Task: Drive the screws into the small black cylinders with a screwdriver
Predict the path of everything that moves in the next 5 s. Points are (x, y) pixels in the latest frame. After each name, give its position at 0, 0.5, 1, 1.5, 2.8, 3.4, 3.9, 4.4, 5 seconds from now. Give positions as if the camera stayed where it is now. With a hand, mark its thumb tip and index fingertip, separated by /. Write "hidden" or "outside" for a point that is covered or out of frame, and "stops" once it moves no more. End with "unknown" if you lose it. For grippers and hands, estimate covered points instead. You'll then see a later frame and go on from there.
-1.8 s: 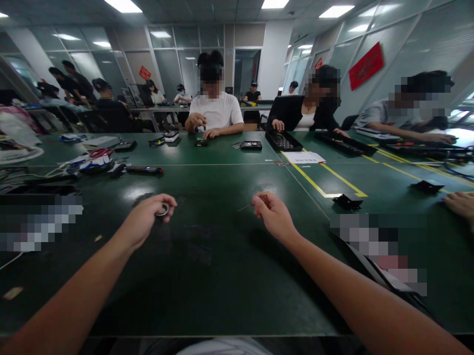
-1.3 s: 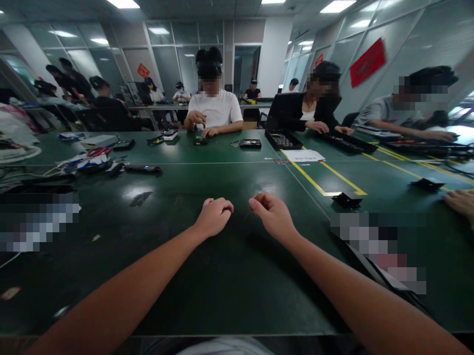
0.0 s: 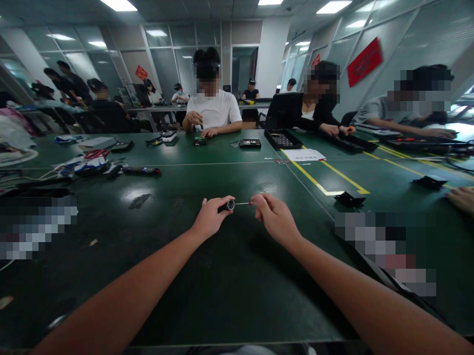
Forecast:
right hand: (256, 198)/(249, 203) (256, 198)/(248, 202) (257, 198)/(249, 197) (256, 200)/(249, 199) (261, 191)/(259, 197) (260, 194)/(256, 197) (260, 194)/(257, 196) (261, 194)/(254, 196) (260, 196)/(252, 197)

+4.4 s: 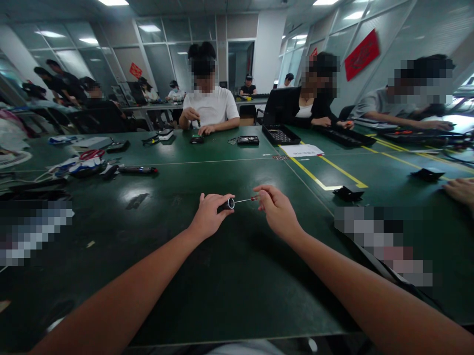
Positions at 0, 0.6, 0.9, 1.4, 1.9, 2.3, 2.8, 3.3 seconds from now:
small red-handled screwdriver: (252, 199) (251, 202) (252, 201) (251, 197) (258, 196) (262, 190) (262, 192) (258, 195)
small black cylinder: (227, 205) (226, 206) (226, 206) (227, 206) (228, 206) (234, 200) (236, 204) (202, 198)
left hand: (230, 209)/(234, 197) (229, 210)/(234, 199) (230, 210)/(234, 199) (230, 209)/(235, 197) (232, 211)/(234, 201) (236, 206)/(239, 195) (243, 211)/(239, 209) (210, 188)/(213, 194)
right hand: (260, 190)/(252, 192) (258, 192)/(250, 193) (257, 195)/(255, 190) (257, 188)/(257, 195) (268, 183)/(266, 191) (276, 178)/(271, 185) (271, 179)/(267, 187) (268, 181)/(264, 190)

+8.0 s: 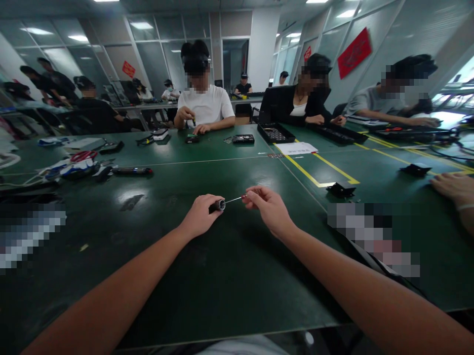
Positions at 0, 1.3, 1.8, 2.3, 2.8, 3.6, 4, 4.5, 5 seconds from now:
small red-handled screwdriver: (242, 197) (230, 208) (227, 213) (230, 210) (233, 205) (238, 203) (239, 205) stops
small black cylinder: (218, 206) (212, 197) (212, 198) (212, 201) (215, 204) stops
left hand: (221, 210)/(225, 202) (216, 202)/(217, 191) (216, 203)/(216, 192) (216, 206)/(219, 194) (218, 207)/(222, 197) (220, 207)/(223, 195) (221, 208)/(225, 196) stops
right hand: (246, 192)/(245, 192) (232, 221)/(226, 209) (231, 229)/(220, 221) (234, 223)/(227, 218) (240, 205)/(232, 206) (245, 198)/(236, 201) (242, 204)/(235, 195) (242, 206)/(235, 199) (243, 206)/(239, 200)

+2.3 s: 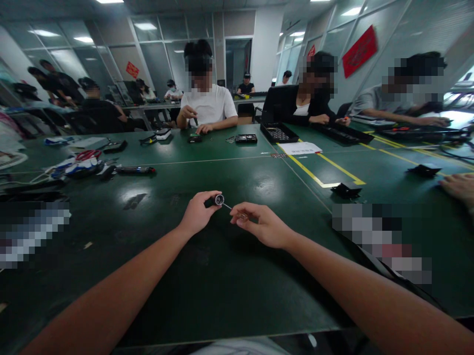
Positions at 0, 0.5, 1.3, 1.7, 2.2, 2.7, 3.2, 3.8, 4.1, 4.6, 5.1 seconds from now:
small red-handled screwdriver: (233, 210) (236, 204) (241, 202) (241, 205) (242, 208) (242, 206) (242, 206) (243, 206) (243, 202) (244, 197) (251, 197)
small black cylinder: (215, 200) (217, 203) (217, 201) (218, 203) (219, 204) (219, 204) (220, 204) (219, 203) (220, 204) (220, 203) (226, 206)
left hand: (219, 205)/(221, 193) (221, 207)/(225, 197) (222, 207)/(225, 195) (223, 208)/(227, 196) (224, 209)/(228, 197) (224, 208)/(229, 198) (223, 207)/(228, 196) (223, 207)/(227, 196) (223, 207)/(227, 197) (224, 207)/(229, 195) (227, 210)/(233, 199)
right hand: (237, 222)/(230, 218) (243, 205)/(235, 206) (248, 197)/(239, 201) (245, 203)/(238, 195) (245, 206)/(238, 199) (246, 206)/(241, 200) (249, 198)/(241, 202) (249, 199)/(244, 202) (246, 199)/(247, 200) (252, 192)/(250, 194) (259, 185)/(258, 192)

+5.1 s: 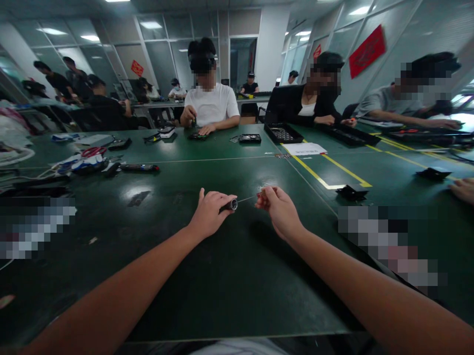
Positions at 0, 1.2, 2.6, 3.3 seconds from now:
small red-handled screwdriver: (255, 196) (253, 198) (263, 190) (262, 191)
small black cylinder: (230, 205) (227, 204) (231, 209) (216, 206)
left hand: (231, 209)/(236, 198) (230, 209)/(236, 197) (239, 214)/(238, 209) (220, 203)/(221, 209)
right hand: (264, 185)/(262, 192) (262, 191)/(255, 192) (278, 178)/(272, 184) (274, 179)/(270, 185)

